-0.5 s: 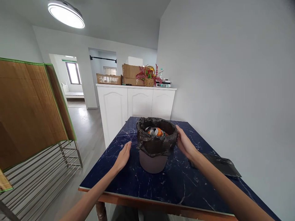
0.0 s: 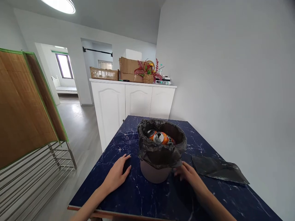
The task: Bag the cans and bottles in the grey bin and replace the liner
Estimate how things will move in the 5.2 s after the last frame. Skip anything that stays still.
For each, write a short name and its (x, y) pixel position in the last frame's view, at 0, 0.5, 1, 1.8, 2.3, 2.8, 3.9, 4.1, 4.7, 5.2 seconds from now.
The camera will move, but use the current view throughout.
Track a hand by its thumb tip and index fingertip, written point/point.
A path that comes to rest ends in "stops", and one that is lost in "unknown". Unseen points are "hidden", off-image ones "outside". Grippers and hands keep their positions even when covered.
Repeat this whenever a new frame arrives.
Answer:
black bag of cans and bottles: (161, 144) (161, 144) (161, 144) (167, 118) (166, 128) (166, 139) (166, 143) (166, 136) (161, 137) (164, 134)
left hand: (131, 166)/(131, 157) (131, 167)/(133, 157) (131, 150)/(139, 157) (143, 100)/(135, 102) (126, 122)/(112, 113) (143, 121)/(138, 117) (146, 133)/(145, 124) (144, 118)/(151, 117) (132, 149)/(135, 128) (142, 129)/(139, 113)
right hand: (178, 161)/(175, 166) (173, 172)/(172, 179) (183, 152)/(176, 160) (203, 111)/(204, 110) (236, 133)/(239, 136) (198, 145)/(197, 140) (190, 141)/(184, 130) (199, 136)/(195, 144) (193, 148)/(183, 147) (191, 140)/(182, 136)

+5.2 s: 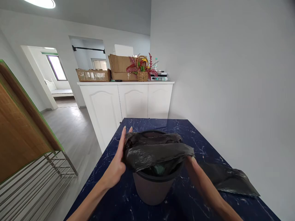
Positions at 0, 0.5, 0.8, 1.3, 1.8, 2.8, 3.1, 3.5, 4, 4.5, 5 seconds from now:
black bag of cans and bottles: (158, 154) (156, 152) (149, 149) (151, 144) (155, 134) hidden outside outside (83, 220) outside outside
left hand: (125, 162)/(126, 130) (123, 163)/(127, 166) (115, 132)/(122, 132) (143, 120)/(140, 109) (146, 109)/(150, 113) unknown
right hand: (191, 159)/(181, 149) (189, 122)/(176, 132) (171, 112)/(173, 128) (144, 116)/(153, 133) (155, 55)/(148, 79) unknown

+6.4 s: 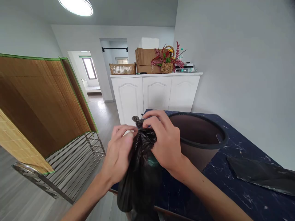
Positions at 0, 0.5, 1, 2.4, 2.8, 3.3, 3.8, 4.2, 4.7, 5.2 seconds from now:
black bag of cans and bottles: (140, 171) (142, 176) (143, 179) hidden (244, 133) (243, 138) stops
left hand: (135, 133)/(139, 141) (133, 124)/(136, 132) (121, 130)/(121, 135) (145, 148)/(146, 157) (152, 155)/(149, 162) (151, 157)/(150, 163) (152, 158)/(151, 163) (153, 160)/(153, 162) (161, 138)/(161, 138) (161, 140)/(162, 141)
right hand: (152, 130)/(143, 130) (152, 140)/(143, 147) (160, 175)/(164, 157) unknown

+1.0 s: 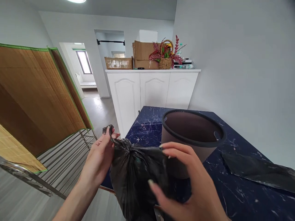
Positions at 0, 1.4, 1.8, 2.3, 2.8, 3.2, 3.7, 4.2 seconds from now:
black bag of cans and bottles: (138, 179) hidden (238, 131) (237, 135) (240, 135) stops
left hand: (115, 129)/(115, 133) (142, 147)/(142, 155) (148, 153)/(145, 160) (148, 155)/(147, 161) (149, 156)/(148, 162) (149, 158)/(149, 160) (158, 136)/(158, 136) (157, 138)/(158, 138)

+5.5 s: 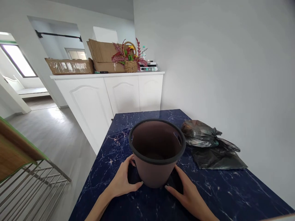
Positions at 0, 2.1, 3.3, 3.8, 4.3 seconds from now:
grey plastic bin: (156, 153) (160, 146) stops
empty black bin liner: (218, 159) (173, 192) (147, 193) (145, 195) (142, 197)
left hand: (140, 181)/(136, 155) (161, 186)/(156, 199) (130, 199)/(127, 180) (101, 209)/(100, 191) (117, 177)/(119, 187)
right hand: (169, 183)/(173, 162) (194, 189)/(179, 179) unknown

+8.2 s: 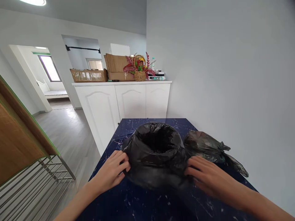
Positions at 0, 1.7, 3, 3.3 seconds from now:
grey plastic bin: (157, 157) (282, 190) (240, 177) (240, 177)
empty black bin liner: (157, 153) (282, 176) (239, 168) (239, 168)
left hand: (126, 167)/(128, 171) (125, 164)/(124, 165) (132, 157)/(132, 157) (132, 157)/(132, 158)
right hand: (195, 175)/(188, 178) (223, 181)/(221, 161) (153, 156)/(152, 149) (153, 156)/(152, 149)

